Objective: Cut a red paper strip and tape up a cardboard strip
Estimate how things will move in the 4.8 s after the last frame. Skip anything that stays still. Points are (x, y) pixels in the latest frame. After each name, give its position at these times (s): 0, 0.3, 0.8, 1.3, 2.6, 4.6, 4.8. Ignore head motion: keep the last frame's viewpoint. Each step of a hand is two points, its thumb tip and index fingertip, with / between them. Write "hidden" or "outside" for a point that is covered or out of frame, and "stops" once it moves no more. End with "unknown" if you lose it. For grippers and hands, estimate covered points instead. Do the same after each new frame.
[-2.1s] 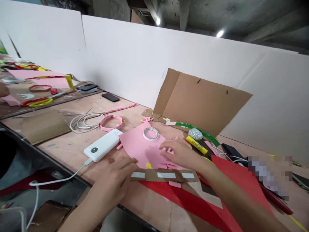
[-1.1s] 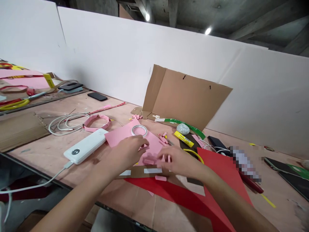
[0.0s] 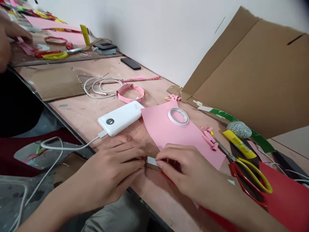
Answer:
cardboard strip with tape pieces: (167, 170) (168, 170) (172, 170) (175, 169) (178, 170) (203, 170) (203, 171)
left hand: (141, 168)/(149, 169) (139, 171)/(148, 174) (142, 173)/(142, 178) (143, 172)/(145, 174) (143, 171)/(145, 175) (176, 163)/(183, 167) (177, 163)/(183, 169)
right hand: (161, 161)/(158, 171) (152, 158)/(149, 167) (151, 160)/(155, 171) (152, 159)/(155, 170) (153, 161)/(151, 170) (187, 186)/(174, 173) (187, 186)/(172, 174)

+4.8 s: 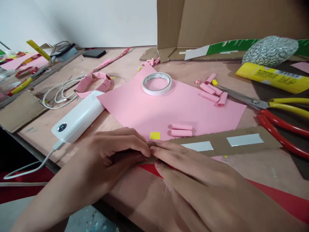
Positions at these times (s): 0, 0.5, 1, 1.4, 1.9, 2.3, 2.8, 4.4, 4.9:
left hand: (147, 152)/(155, 158) (138, 152)/(155, 154) (137, 155)/(150, 158) (136, 150)/(144, 157) (143, 155)/(152, 161) (139, 155)/(149, 158) (136, 162)/(153, 153) unknown
right hand: (168, 181)/(150, 167) (168, 178)/(151, 161) (166, 178)/(150, 159) (166, 184)/(149, 164) (164, 201)/(152, 180) (175, 179)/(150, 171) (170, 182)/(150, 169) unknown

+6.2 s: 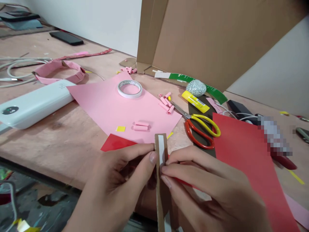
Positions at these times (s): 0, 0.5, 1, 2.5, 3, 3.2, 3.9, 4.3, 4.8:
cardboard strip with tape pieces: (165, 209) (163, 212) (162, 214) (162, 207) (182, 184) (189, 175) (213, 146) (205, 135) (204, 141)
white tape backing piece: (161, 151) (161, 151) (160, 152) (160, 152) (184, 132) (194, 124) (230, 95) (209, 109) (205, 112)
left hand: (170, 161)/(175, 159) (167, 153)/(175, 154) (164, 156)/(175, 156) (158, 149)/(156, 146) unknown
right hand: (170, 174)/(161, 184) (170, 176)/(160, 179) (168, 179)/(160, 183) (158, 175)/(160, 181) unknown

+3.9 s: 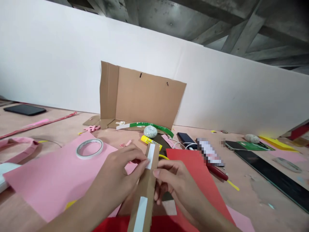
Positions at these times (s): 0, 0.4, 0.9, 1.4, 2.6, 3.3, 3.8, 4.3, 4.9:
cardboard strip with tape pieces: (143, 205) (149, 190) (150, 196) (158, 190) (151, 171) (151, 172) (151, 172) (151, 172) (151, 175)
white tape backing piece: (151, 156) (151, 162) (150, 164) hidden (146, 152) stops
left hand: (147, 158)/(150, 167) (147, 173)/(154, 172) (148, 174)/(150, 180) (156, 107)/(158, 115) (146, 162)/(147, 172) (149, 162)/(149, 169) (148, 160)/(148, 167) (147, 158)/(148, 167) (145, 162)/(151, 167)
right hand: (150, 170)/(151, 179) (155, 172)/(149, 176) (154, 175)/(150, 177) (152, 155)/(148, 158) (153, 158)/(147, 158) (152, 160)/(146, 159) (151, 159)/(147, 159) (151, 158)/(146, 159) (151, 158)/(148, 157)

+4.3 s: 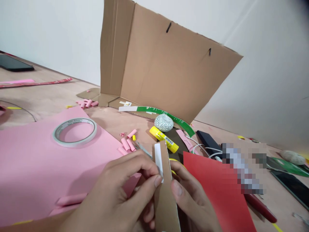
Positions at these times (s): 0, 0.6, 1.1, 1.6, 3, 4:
cardboard strip with tape pieces: (166, 208) (165, 211) (162, 214) (163, 216) (161, 219) (181, 217)
left hand: (160, 174)/(159, 189) (154, 178)/(166, 191) (151, 180)/(155, 193) (153, 177)/(157, 194) (147, 178)/(154, 190) (143, 169)/(148, 171)
right hand: (170, 179)/(156, 169) (168, 176)/(159, 166) (163, 181)/(157, 167) (166, 179)/(158, 166) (164, 180)/(155, 167) (172, 171)/(158, 178)

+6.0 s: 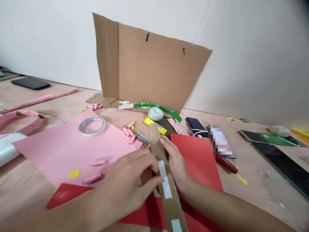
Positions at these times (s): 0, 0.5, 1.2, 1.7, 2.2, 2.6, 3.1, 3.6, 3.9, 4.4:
cardboard strip with tape pieces: (166, 180) (150, 153) (144, 164) (143, 166) (142, 154) (153, 144) (154, 138) stops
left hand: (160, 180)/(154, 183) (154, 159)/(150, 174) (151, 157)/(147, 164) (147, 153)/(144, 166) (139, 140)/(139, 151) (150, 141)/(153, 146) (147, 143)/(155, 148) stops
right hand: (159, 138)/(155, 139) (155, 141)/(152, 145) (148, 151)/(145, 157) (147, 150)/(146, 154) (144, 155)/(143, 162) (155, 143)/(153, 146) (156, 140)/(153, 138) (156, 142)/(153, 138) stops

